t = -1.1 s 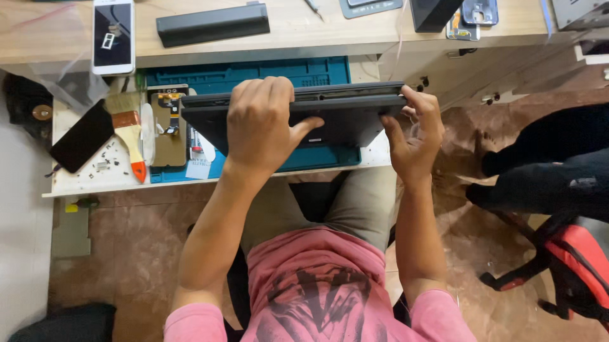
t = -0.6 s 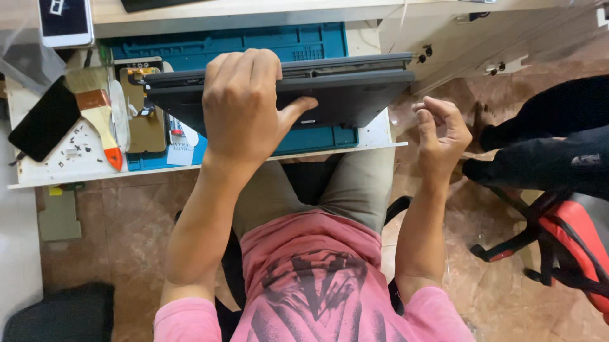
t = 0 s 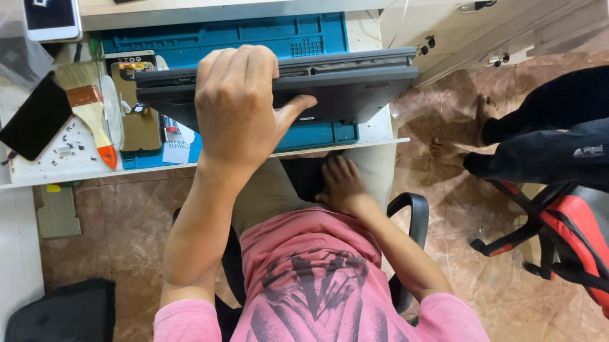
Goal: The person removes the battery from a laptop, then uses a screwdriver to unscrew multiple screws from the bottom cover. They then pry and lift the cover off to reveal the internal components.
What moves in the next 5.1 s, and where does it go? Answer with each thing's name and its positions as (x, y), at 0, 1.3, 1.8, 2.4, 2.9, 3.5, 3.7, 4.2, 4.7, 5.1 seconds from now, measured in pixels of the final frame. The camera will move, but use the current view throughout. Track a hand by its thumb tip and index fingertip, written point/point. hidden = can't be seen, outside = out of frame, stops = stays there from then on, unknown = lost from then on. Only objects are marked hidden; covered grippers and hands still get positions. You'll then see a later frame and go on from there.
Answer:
black laptop: (284, 90) (275, 62) (274, 63) (275, 63) (278, 64) (279, 70) (280, 83) (285, 93) stops
black laptop bottom cover: (285, 99) (278, 69) (278, 69) (278, 68) (277, 67) (276, 69) (278, 81) (283, 90) stops
left hand: (320, 102)/(268, 83) (297, 42)/(258, 7) (298, 37)/(259, 7) (206, 17)/outside (203, 87)/(167, 58) (201, 79)/(170, 56) (194, 82)/(179, 71) (205, 84)/(186, 79) (212, 87)/(190, 79) (215, 90)/(195, 80)
right hand: (315, 195)/(323, 165) (382, 119)/(379, 113) (370, 64)/(384, 40) (380, 44)/(385, 53) (379, 42)/(385, 45) (367, 40)/(379, 43) (360, 52)/(368, 50) (354, 73)/(368, 65) (347, 77)/(359, 66) (348, 77)/(363, 62)

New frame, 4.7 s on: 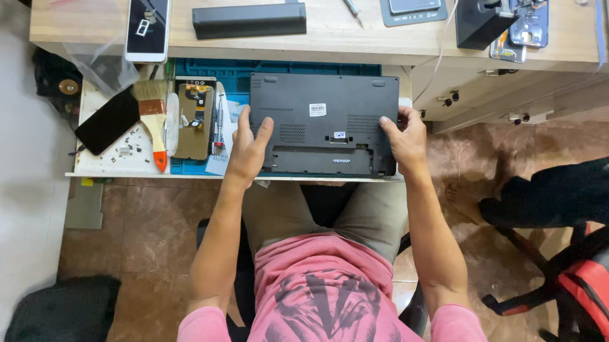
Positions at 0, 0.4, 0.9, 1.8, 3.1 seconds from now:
black laptop bottom cover: (324, 123) (323, 122) (323, 121) (320, 118) outside
left hand: (269, 114)/(247, 105) (271, 117)/(251, 106) (263, 112)/(250, 102) (236, 107)/(239, 95) outside
right hand: (379, 119)/(391, 110) (381, 119)/(395, 107) (386, 115)/(398, 99) (391, 113)/(405, 90) outside

